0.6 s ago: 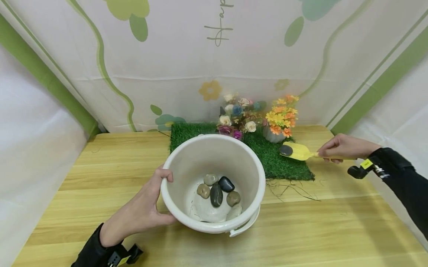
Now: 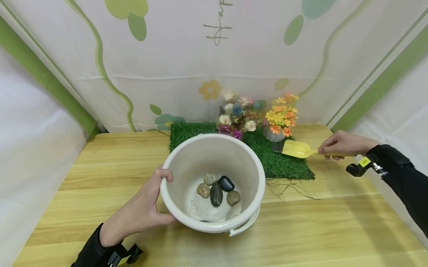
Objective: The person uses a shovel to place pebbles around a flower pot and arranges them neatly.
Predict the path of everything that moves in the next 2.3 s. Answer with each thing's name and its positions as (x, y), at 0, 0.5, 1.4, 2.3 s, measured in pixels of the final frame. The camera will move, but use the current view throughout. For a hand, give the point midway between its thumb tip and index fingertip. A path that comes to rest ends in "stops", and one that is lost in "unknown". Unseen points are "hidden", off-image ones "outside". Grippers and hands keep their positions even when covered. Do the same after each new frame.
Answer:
yellow plastic shovel: (302, 150) (309, 148) (298, 122) (260, 128)
right hand: (323, 153) (335, 154) (327, 128) (288, 128)

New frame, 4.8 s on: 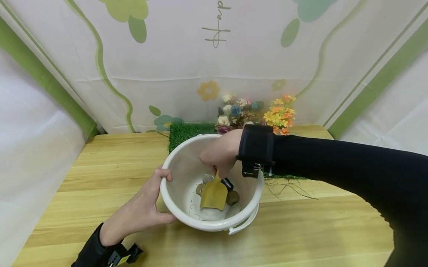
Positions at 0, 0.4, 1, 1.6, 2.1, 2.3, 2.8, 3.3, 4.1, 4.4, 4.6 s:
yellow plastic shovel: (215, 191) (216, 193) (213, 202) (213, 202) (211, 203) (211, 203) (211, 203) (211, 202) (211, 198) stops
right hand: (221, 166) (222, 168) (222, 183) (222, 186) (218, 189) (217, 189) (220, 187) (220, 184) (220, 180) (221, 177) (222, 175)

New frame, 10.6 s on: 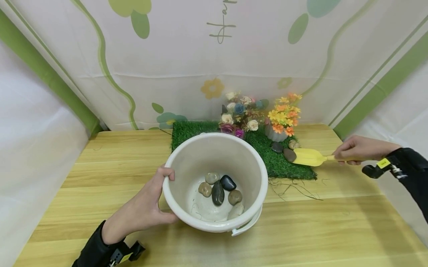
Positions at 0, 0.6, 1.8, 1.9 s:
yellow plastic shovel: (314, 157) (326, 147) (267, 134) (260, 136)
right hand: (344, 159) (355, 152) (298, 129) (293, 130)

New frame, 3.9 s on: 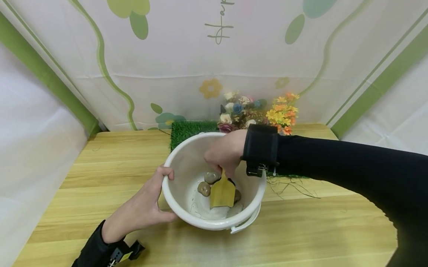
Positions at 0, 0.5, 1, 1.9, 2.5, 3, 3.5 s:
yellow plastic shovel: hidden (223, 191) (224, 193) (224, 202) (222, 203) (220, 201) (220, 198)
white pebble: (235, 210) (235, 210) (235, 210) (228, 215) (224, 219) (219, 218) (215, 216)

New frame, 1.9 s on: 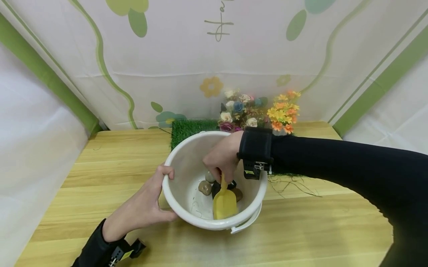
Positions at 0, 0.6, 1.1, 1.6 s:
white pebble: (228, 215) (224, 218) (219, 217) (215, 216)

